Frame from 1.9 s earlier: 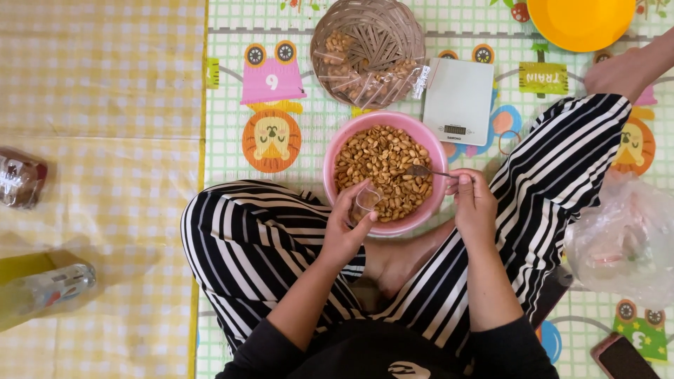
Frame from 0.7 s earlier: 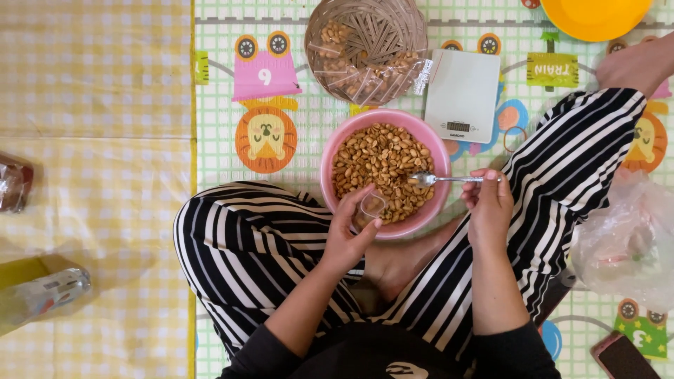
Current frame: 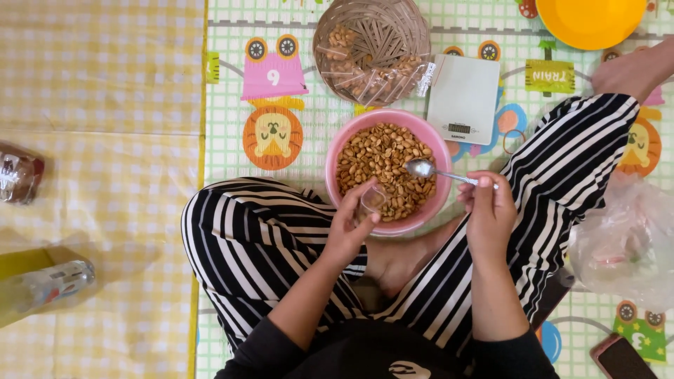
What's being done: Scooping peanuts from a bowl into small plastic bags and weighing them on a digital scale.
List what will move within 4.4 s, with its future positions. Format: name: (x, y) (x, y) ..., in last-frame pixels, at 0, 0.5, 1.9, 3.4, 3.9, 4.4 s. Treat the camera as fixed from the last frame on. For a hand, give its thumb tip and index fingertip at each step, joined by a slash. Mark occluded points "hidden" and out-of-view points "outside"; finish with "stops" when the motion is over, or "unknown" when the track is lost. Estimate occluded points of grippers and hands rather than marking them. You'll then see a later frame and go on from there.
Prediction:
small clear plastic bag of peanuts: (370, 204) (365, 217) (390, 204) (389, 205) (389, 206) (390, 217)
left hand: (382, 217)/(377, 183) (333, 209)/(378, 177) (395, 224)/(388, 199) (390, 224)/(386, 213) (386, 218)/(384, 210) (394, 236)/(390, 217)
right hand: (487, 177)/(472, 175) (469, 178)/(469, 178) (401, 202)/(401, 193) (397, 201)/(400, 187) (397, 206)/(401, 187) (390, 210)/(394, 190)

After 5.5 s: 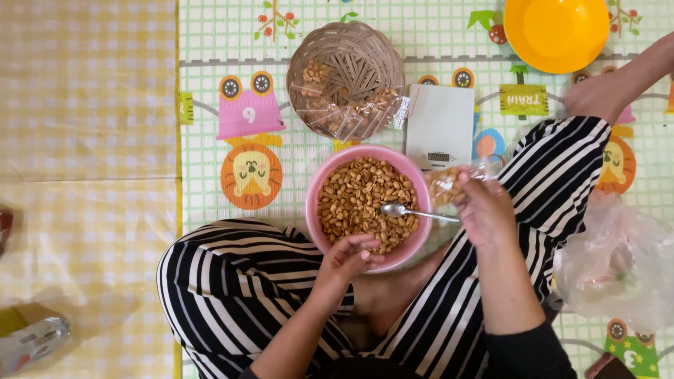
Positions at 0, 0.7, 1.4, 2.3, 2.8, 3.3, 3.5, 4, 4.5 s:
small clear plastic bag of peanuts: (455, 183) (449, 120) (447, 119) (447, 119) (447, 119) (450, 119) (456, 117) (363, 240) (338, 244)
left hand: (367, 252)/(372, 236) (366, 249)/(370, 232) (366, 249)/(372, 232) (372, 250)/(377, 234) (373, 249)/(378, 233) (374, 249)/(379, 233) (373, 248)/(377, 232) (377, 285)/(338, 228) (312, 245)/(350, 218)
right hand: (466, 171)/(466, 176) (454, 112)/(459, 110) (499, 117)/(512, 106) (577, 161)/(580, 150) (484, 128)/(492, 117) (472, 121)/(485, 106) (470, 124)/(482, 104) (378, 247)/(385, 224) (448, 204)/(461, 190)

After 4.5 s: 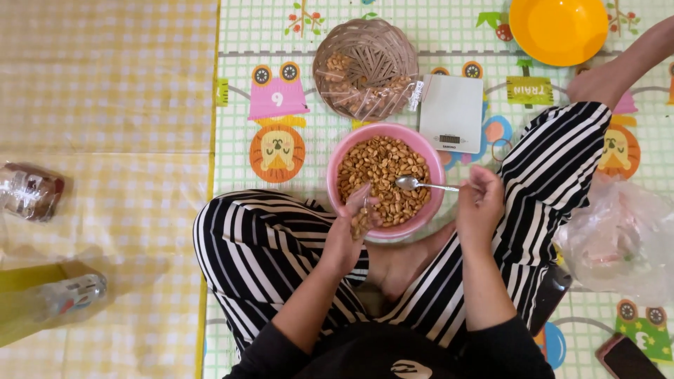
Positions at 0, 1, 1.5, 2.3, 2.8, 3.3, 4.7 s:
metal spoon: (433, 186) (417, 173) (414, 172) (429, 175) (427, 172) (419, 172) (427, 165)
small clear plastic bag of peanuts: (360, 214) (357, 200) (357, 200) (357, 201) (358, 200) (358, 201) (357, 195)
left hand: (339, 207)/(372, 191) (351, 193)/(359, 178) (350, 193)/(359, 179) (350, 192)/(359, 180) (351, 192)/(360, 179) (352, 193)/(360, 179) (344, 189)/(361, 174)
right hand: (462, 181)/(475, 168) (431, 168)/(423, 170) (428, 167)/(419, 168) (460, 165)/(446, 169) (448, 164)/(436, 168) (441, 163)/(430, 167) (460, 161)/(445, 161)

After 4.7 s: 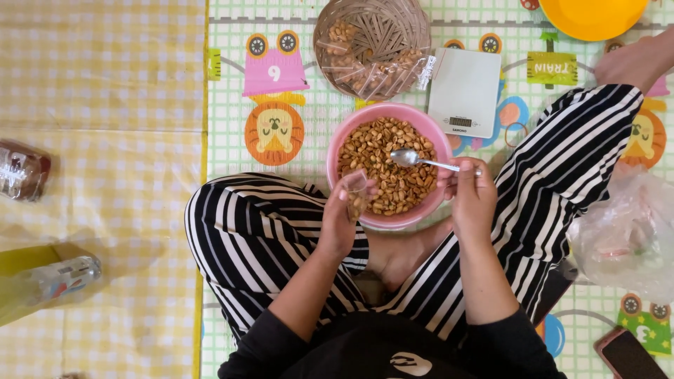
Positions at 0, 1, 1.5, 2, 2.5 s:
metal spoon: (433, 163) (433, 166) (421, 161) stops
right hand: (469, 161)/(453, 160) (464, 161)/(449, 163) (438, 154)/(429, 159) (450, 154)/(437, 156) (436, 157)/(428, 160)

